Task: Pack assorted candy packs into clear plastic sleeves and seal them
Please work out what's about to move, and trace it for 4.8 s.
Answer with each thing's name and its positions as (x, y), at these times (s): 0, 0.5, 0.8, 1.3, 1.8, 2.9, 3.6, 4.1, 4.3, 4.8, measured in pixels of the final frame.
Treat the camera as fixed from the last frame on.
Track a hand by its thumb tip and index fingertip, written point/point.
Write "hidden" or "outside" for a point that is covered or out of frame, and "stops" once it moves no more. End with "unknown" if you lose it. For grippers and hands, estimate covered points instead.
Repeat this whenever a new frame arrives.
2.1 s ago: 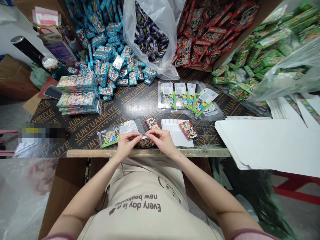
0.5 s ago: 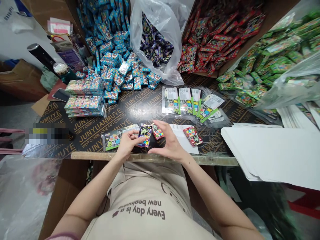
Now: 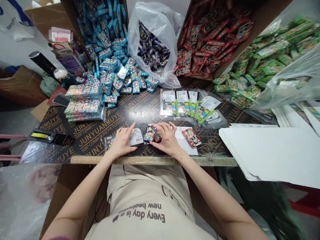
clear sleeve with printed card: (125, 139) (128, 138) (128, 138) (126, 138) (133, 136) (135, 134) (133, 136) (131, 137) (129, 137) (126, 137)
red candy pack: (158, 136) (158, 136) (156, 133) (154, 131) (160, 129) hidden hidden hidden hidden hidden
green candy pack: hidden hidden hidden hidden hidden (219, 84) (166, 114) (153, 120) (149, 117) (148, 144)
left hand: (135, 146)/(134, 122) (137, 145)/(134, 120) (136, 145)/(135, 122) (136, 146)/(133, 122) (141, 144)/(138, 120) (146, 140)/(144, 124) (145, 139)/(144, 129) (152, 140)/(150, 133) (148, 138)/(145, 130) (145, 135)/(147, 140)
right hand: (151, 141)/(151, 126) (147, 145)/(147, 125) (160, 140)/(151, 124) (151, 141)/(153, 124) (151, 142)/(152, 121) (216, 87)/(225, 76) (168, 123)/(163, 109) (158, 126)/(150, 113) (151, 123)/(147, 113) (151, 152)/(144, 132)

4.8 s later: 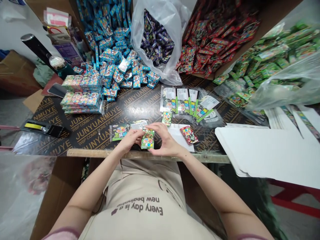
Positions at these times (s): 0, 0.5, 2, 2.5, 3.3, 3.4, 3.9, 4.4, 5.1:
clear sleeve with printed card: (126, 131) (134, 132) (152, 131) (154, 133) (156, 134) (156, 134) (155, 135) (156, 135) (153, 135)
green candy pack: (147, 139) (155, 131) hidden hidden hidden hidden hidden hidden hidden
left hand: (145, 130)/(146, 135) (137, 140)/(138, 117) (147, 116)/(144, 114) (149, 120)/(146, 122) (156, 125)/(155, 128) (155, 125)/(155, 127) (156, 126)/(155, 128) (156, 127)/(155, 128) (149, 124)/(151, 125)
right hand: (150, 147)/(145, 126) (153, 141)/(153, 120) (157, 114)/(156, 114) (157, 116)/(157, 119) (174, 125)/(175, 126) (174, 125)/(175, 126) (173, 127)/(175, 127) (175, 126)/(175, 129) (155, 124)/(160, 122)

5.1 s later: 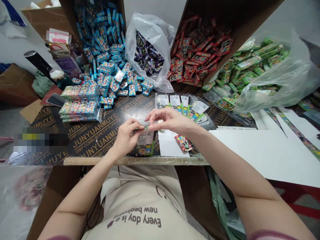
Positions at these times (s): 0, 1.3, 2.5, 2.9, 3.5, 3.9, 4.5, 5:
clear sleeve with printed card: (145, 139) (129, 139) (147, 140) (148, 141) (148, 141) (143, 140) (118, 129) (75, 107)
left hand: (142, 129)/(144, 131) (124, 135)/(124, 124) (143, 126)/(141, 127) (145, 133)/(143, 134) (144, 132)/(148, 132) (149, 135)/(144, 134) (117, 130)/(117, 125) (88, 117)/(86, 107)
right hand: (147, 129)/(152, 127) (173, 131)/(174, 132) (153, 125)/(156, 115) (156, 127)/(159, 120) (151, 121)/(158, 123) (143, 130)/(150, 129) (160, 115)/(160, 110) (158, 107)/(171, 101)

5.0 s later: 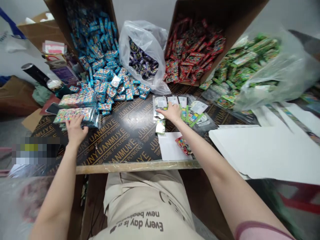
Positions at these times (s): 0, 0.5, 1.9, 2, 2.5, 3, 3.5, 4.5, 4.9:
clear sleeve with printed card: (161, 106) hidden (115, 153) (120, 155) (136, 155) (138, 162) (138, 159) (143, 165) (141, 152)
left hand: (88, 124)/(85, 115) (113, 137)/(112, 127) (109, 139)/(136, 135) (122, 142)/(144, 136) (137, 158)/(148, 152) (141, 154)/(146, 151) (134, 148)/(136, 154) (145, 160)/(149, 163) (140, 151)/(139, 158)

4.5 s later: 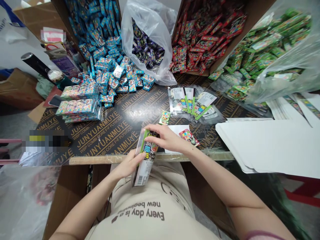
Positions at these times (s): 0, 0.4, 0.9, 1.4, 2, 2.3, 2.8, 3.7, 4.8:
clear sleeve with printed card: (145, 157) (143, 144) (141, 128) (148, 127) (149, 136) (148, 137) (149, 138) (121, 141) (118, 141)
blue candy pack: hidden hidden hidden hidden hidden hidden hidden (112, 99) (147, 137)
left hand: (147, 152)/(151, 154) (142, 143)/(141, 150) (139, 132)/(140, 133) (145, 126)/(144, 123) (144, 121)/(144, 117) (147, 133)/(144, 130) (145, 130)/(144, 132) (101, 138)/(98, 136) (128, 150)/(135, 132)
right hand: (144, 139)/(141, 135) (143, 135)/(143, 129) (144, 145)/(145, 139) (149, 131)/(150, 125) (158, 116)/(156, 114) (157, 124)/(154, 124) (155, 127)/(152, 126) (110, 101)/(114, 94) (147, 145)/(147, 129)

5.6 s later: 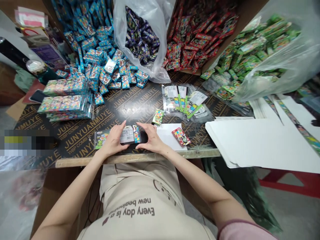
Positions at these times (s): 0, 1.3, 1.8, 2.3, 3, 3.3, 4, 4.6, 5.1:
clear sleeve with printed card: (116, 136) (123, 134) (125, 135) (124, 134) (121, 133) (115, 136) (122, 136) (124, 140) (124, 137)
purple candy pack: hidden hidden hidden hidden (143, 97) (134, 128) (150, 130) (146, 139) hidden
left hand: (128, 143)/(127, 121) (136, 141)/(137, 121) (135, 140)/(139, 123) (134, 140)/(138, 123) (139, 138)/(134, 119) (138, 127)/(135, 117) (133, 144)/(129, 122) (130, 147)/(126, 123) (133, 143)/(129, 121)
right hand: (135, 147)/(136, 124) (137, 56)/(141, 54) (137, 53)/(148, 43) unknown

